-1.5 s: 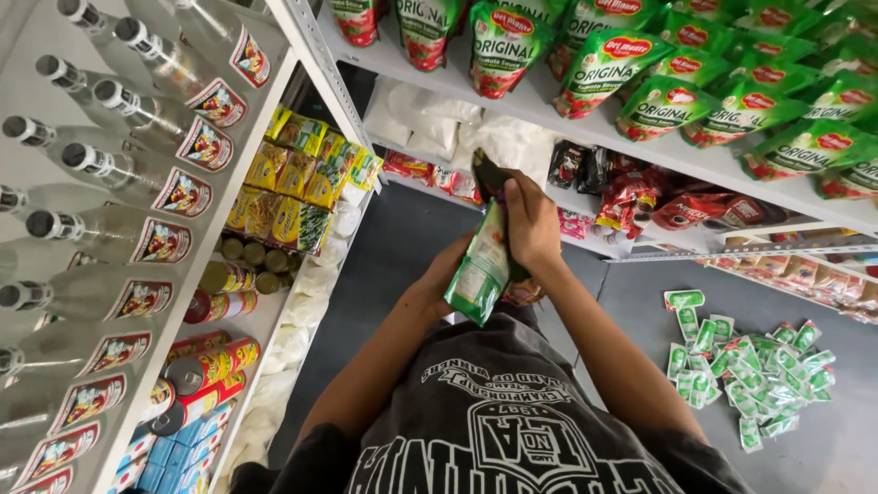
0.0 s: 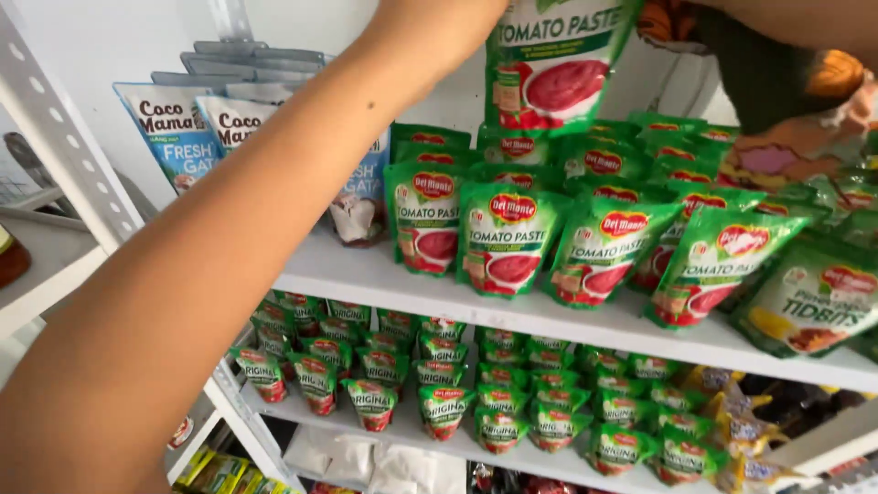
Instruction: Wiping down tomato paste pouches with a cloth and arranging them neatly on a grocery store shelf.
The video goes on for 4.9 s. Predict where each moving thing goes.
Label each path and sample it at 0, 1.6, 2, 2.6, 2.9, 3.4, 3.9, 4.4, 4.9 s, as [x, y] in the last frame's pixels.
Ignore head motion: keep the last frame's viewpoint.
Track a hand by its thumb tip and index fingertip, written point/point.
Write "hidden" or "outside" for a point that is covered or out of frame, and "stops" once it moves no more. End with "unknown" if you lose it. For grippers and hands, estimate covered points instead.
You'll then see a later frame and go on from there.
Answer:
dark green floral cloth: [782, 96] hidden [589, 331] outside outside outside outside outside outside
green tomato paste pouch: [551, 58] [516, 157] hidden hidden hidden hidden hidden hidden hidden
green tomato paste pouch: [517, 148] hidden [438, 305] outside outside outside outside outside outside
left hand: [541, 18]/outside [504, 93]/[485, 12] [393, 363]/[423, 271] outside outside outside outside outside outside

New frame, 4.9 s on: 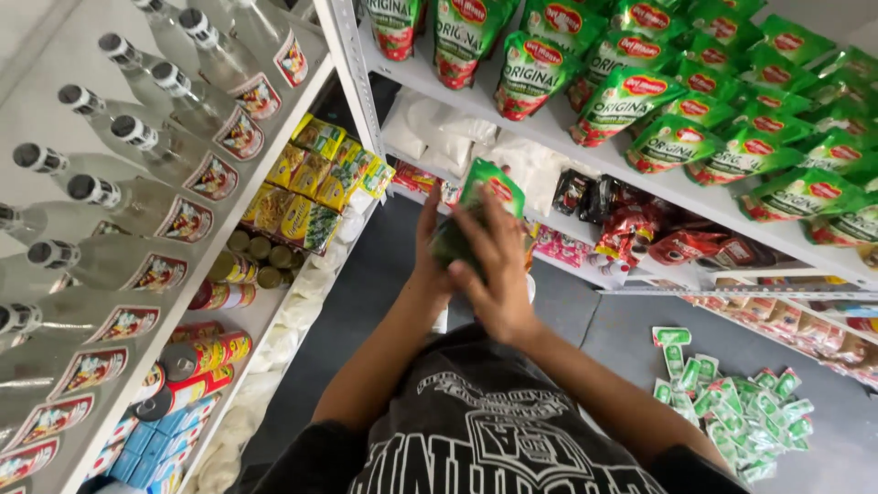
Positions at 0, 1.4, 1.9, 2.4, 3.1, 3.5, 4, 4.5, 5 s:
dark green floral cloth: [460, 240] [562, 269] [495, 281] [499, 267] [561, 268] [556, 292] [520, 238] [534, 227] [530, 248]
green tomato paste pouch: [487, 206] [505, 250] [504, 231] [473, 254] [515, 246] [532, 241] [503, 244] [514, 247] [524, 233]
left hand: [439, 191]/[482, 190] [479, 204]/[518, 214] [473, 211]/[514, 209] [465, 201]/[505, 206] [518, 261]/[529, 218] [512, 241]/[523, 180] [511, 207]/[530, 199] [516, 219]/[537, 202] [536, 223]/[550, 186]
right hand: [451, 258]/[454, 202] [583, 170]/[583, 177] [478, 249]/[462, 216] [493, 224]/[486, 183] [548, 202]/[545, 184] [541, 228]/[546, 204] [527, 195]/[542, 162] [545, 187]/[555, 168] [555, 203]/[555, 190]

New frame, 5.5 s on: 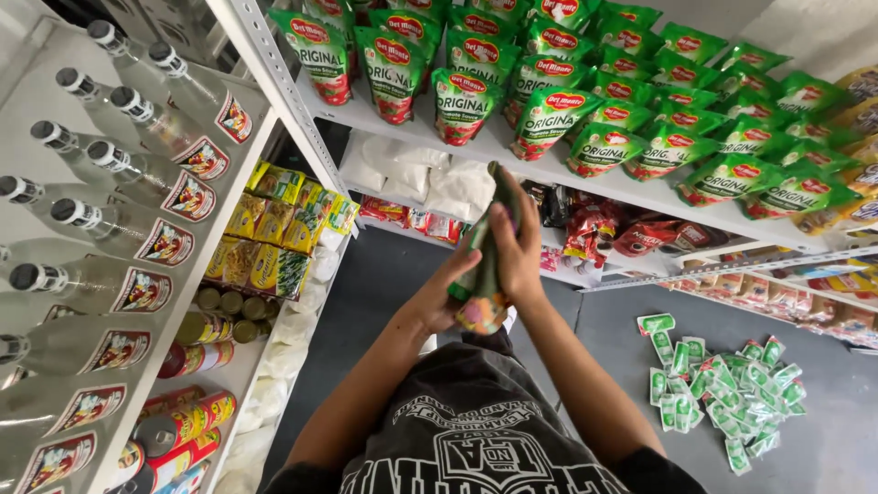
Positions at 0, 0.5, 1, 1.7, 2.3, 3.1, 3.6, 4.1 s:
dark green floral cloth: [490, 254] [560, 271] [796, 225] hidden outside outside hidden hidden
green tomato paste pouch: [468, 268] [481, 240] [648, 102] hidden outside outside hidden hidden
left hand: [481, 253]/[495, 225] [473, 265]/[491, 209] [645, 159]/[641, 7] unknown
right hand: [491, 204]/[502, 166] [557, 230]/[547, 217] [779, 84]/[772, 58] unknown

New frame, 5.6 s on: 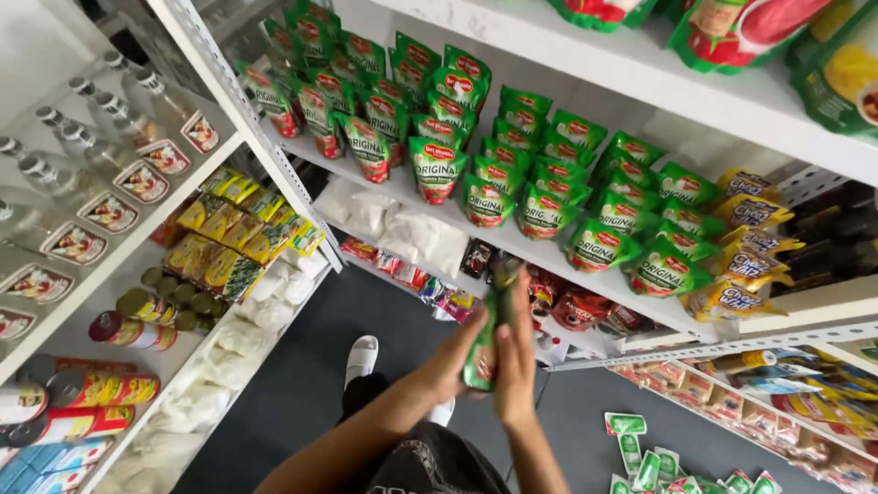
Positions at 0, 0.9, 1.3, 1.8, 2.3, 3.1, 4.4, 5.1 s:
dark green floral cloth: [505, 288] [521, 279] [488, 253] [389, 266] [398, 236] [359, 240] [441, 362] [423, 275]
green tomato paste pouch: [481, 350] [473, 321] [448, 340] [424, 288] [396, 302] [379, 290] [436, 295] [405, 307]
left hand: [479, 307]/[516, 298] [481, 302]/[503, 319] [451, 304]/[474, 328] [410, 274]/[444, 299] [375, 250]/[415, 261] [365, 257]/[390, 267] [431, 283]/[410, 225] [407, 269]/[440, 274]
right hand: [496, 332]/[506, 282] [511, 308]/[510, 266] [489, 281]/[487, 242] [377, 308]/[367, 281] [382, 275]/[372, 260] [349, 272]/[345, 245] [477, 286]/[454, 282] [419, 261]/[432, 224]

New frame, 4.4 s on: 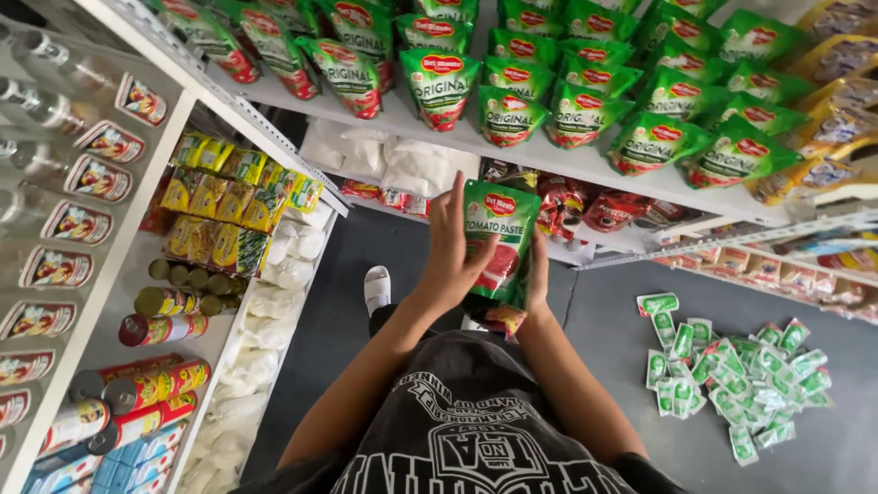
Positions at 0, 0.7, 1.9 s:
dark green floral cloth: [508, 305] [496, 233] [472, 246]
green tomato paste pouch: [497, 240] [475, 266] [457, 277]
left hand: [498, 234]/[463, 172] [468, 223]/[498, 217] [473, 229]/[494, 238]
right hand: [536, 220]/[506, 218] [491, 219]/[496, 170] [475, 228]/[481, 182]

